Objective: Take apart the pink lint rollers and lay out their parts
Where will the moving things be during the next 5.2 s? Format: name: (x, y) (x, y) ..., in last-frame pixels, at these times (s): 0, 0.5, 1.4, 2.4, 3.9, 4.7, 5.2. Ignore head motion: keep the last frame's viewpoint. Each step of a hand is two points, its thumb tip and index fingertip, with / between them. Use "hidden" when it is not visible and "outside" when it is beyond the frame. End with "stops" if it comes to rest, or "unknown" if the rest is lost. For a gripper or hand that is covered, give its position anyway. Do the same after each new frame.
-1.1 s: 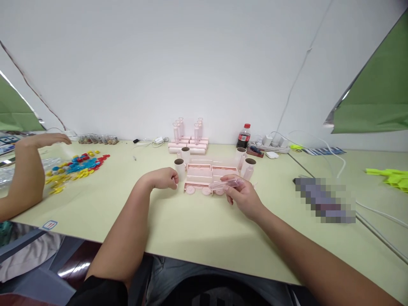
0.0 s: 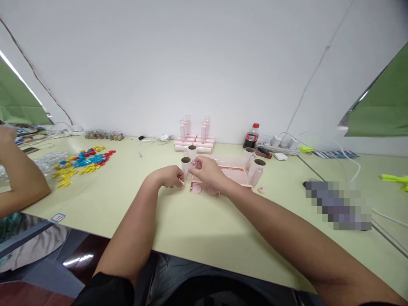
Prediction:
translucent pink roller handle: (196, 164) (187, 175) (216, 162) stops
small pink handle plug: (182, 184) (177, 179) (213, 167) stops
left hand: (253, 189)/(251, 185) (252, 183)/(248, 180) (246, 160)/(243, 161) (238, 148)/(236, 146) (240, 145)/(239, 143) (242, 145)/(241, 141) (243, 145)/(242, 141)
right hand: (262, 169)/(266, 169) (255, 176)/(260, 179) (286, 212)/(284, 215) (352, 204)/(352, 195) (393, 214)/(406, 204) stops

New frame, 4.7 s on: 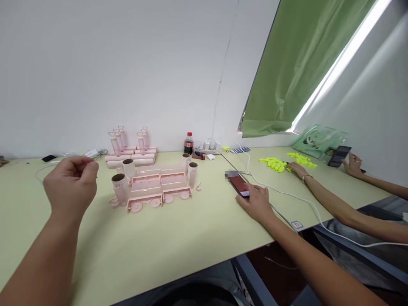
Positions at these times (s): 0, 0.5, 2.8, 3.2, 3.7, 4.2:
left hand: (166, 165)/(165, 160) (167, 165)/(166, 161) (191, 170)/(192, 169) (195, 171)/(196, 170) (203, 175)/(204, 175) (210, 179)/(211, 179)

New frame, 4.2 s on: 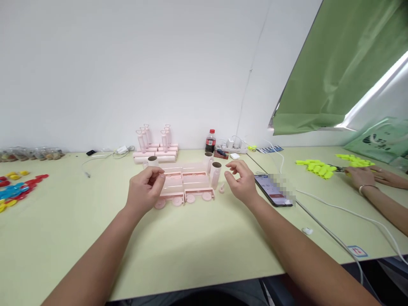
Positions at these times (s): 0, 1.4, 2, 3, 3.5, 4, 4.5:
white lint paper roll: (215, 173) (215, 173) (215, 173) (234, 163) (222, 179) (216, 184) (206, 188)
round pink end cap: (191, 199) (190, 200) (188, 201) (198, 219) (198, 214) (187, 193) (187, 186)
left hand: (233, 176)/(234, 176) (259, 206)/(261, 210) (269, 216)/(264, 206) (268, 221)/(272, 215) (271, 218)/(267, 216) (264, 189)/(254, 192) (259, 184)/(252, 188)
right hand: (299, 171)/(297, 168) (296, 178)/(286, 164) (298, 173)/(291, 163) (311, 161)/(312, 162) (303, 170)/(304, 173) (299, 178)/(296, 168) (291, 190)/(289, 181)

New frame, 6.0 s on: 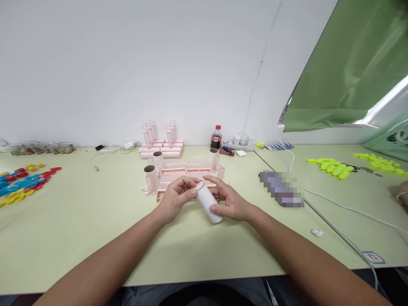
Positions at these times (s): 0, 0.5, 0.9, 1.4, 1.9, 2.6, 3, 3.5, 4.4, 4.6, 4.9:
white lint paper roll: (209, 203) (210, 205) (210, 204) (200, 195) (185, 183) (184, 180) (187, 183) (193, 186) (197, 203) (187, 190) (174, 180)
round pink end cap: (200, 185) (201, 186) (202, 186) (186, 183) hidden hidden hidden hidden hidden hidden hidden
round pink end cap: hidden hidden hidden hidden (208, 198) (208, 208) (211, 184) (209, 185) (196, 188) (181, 177) (168, 165)
left hand: (269, 189)/(266, 189) (270, 191)/(268, 189) (269, 196)/(261, 173) (266, 183)/(255, 182) (246, 166)/(242, 175) (246, 167)/(242, 174) (248, 174)/(250, 177) (254, 177)/(258, 181) (270, 187)/(278, 199) (255, 175)/(268, 187) (233, 160)/(257, 179)
right hand: (281, 209)/(273, 179) (282, 210)/(271, 181) (282, 207)/(275, 176) (283, 190)/(280, 183) (284, 202)/(281, 205) (283, 211)/(282, 209) (282, 189)/(288, 188) (279, 191)/(285, 189) (275, 205)/(269, 191) (285, 189)/(280, 184) (292, 199)/(289, 197)

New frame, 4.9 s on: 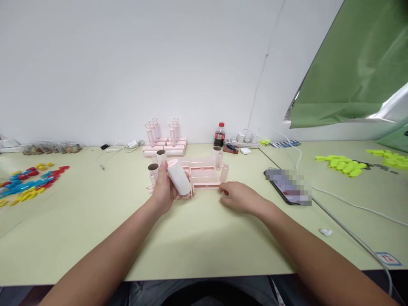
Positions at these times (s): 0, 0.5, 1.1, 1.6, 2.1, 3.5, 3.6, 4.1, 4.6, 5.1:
white lint paper roll: (179, 178) (179, 177) (189, 188) (201, 206) (202, 195) (198, 193) (198, 193) (198, 188) (197, 191) (195, 191)
round pink end cap: (173, 163) (170, 163) (183, 171) (203, 188) (200, 178) (196, 175) (195, 175) (200, 184) (209, 192) (207, 192)
pink roller housing: (207, 185) (210, 195) (213, 203) (228, 233) (232, 257) (209, 196) (209, 196) (210, 183) (212, 187) (211, 188)
left hand: (236, 158)/(260, 176) (237, 158)/(261, 176) (253, 167)/(271, 188) (270, 181)/(281, 209) (265, 176)/(280, 200) (264, 172)/(286, 188) (264, 171)/(286, 185) (278, 192)/(272, 197) (285, 206)/(267, 193) (285, 206)/(265, 193)
right hand: (296, 197)/(293, 195) (302, 197)/(299, 199) (295, 186)/(294, 190) (289, 193)/(290, 194) (299, 283)/(300, 255) (276, 169)/(276, 176) (277, 171)/(276, 174) (279, 187)/(281, 180) (278, 196)/(282, 191) (278, 194)/(281, 189)

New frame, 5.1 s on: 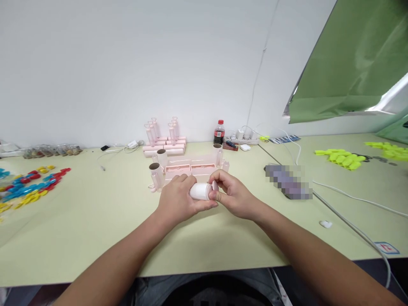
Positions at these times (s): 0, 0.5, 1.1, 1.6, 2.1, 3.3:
white lint paper roll: (198, 191) (198, 185) (198, 180) stops
round pink end cap: (209, 191) (211, 182) (207, 175) hidden hidden hidden
pink roller housing: (214, 187) (212, 181) (204, 173) stops
small white earbud: (326, 224) (326, 224) (326, 224) (326, 224) (309, 204) (308, 206)
left hand: (287, 203)/(266, 190) (278, 190)/(268, 180) (275, 188)/(267, 178) stops
right hand: (279, 191)/(282, 186) (277, 191)/(277, 168) (280, 193)/(279, 169) (402, 223)/(392, 213) (382, 213)/(376, 212) (377, 211)/(379, 209)

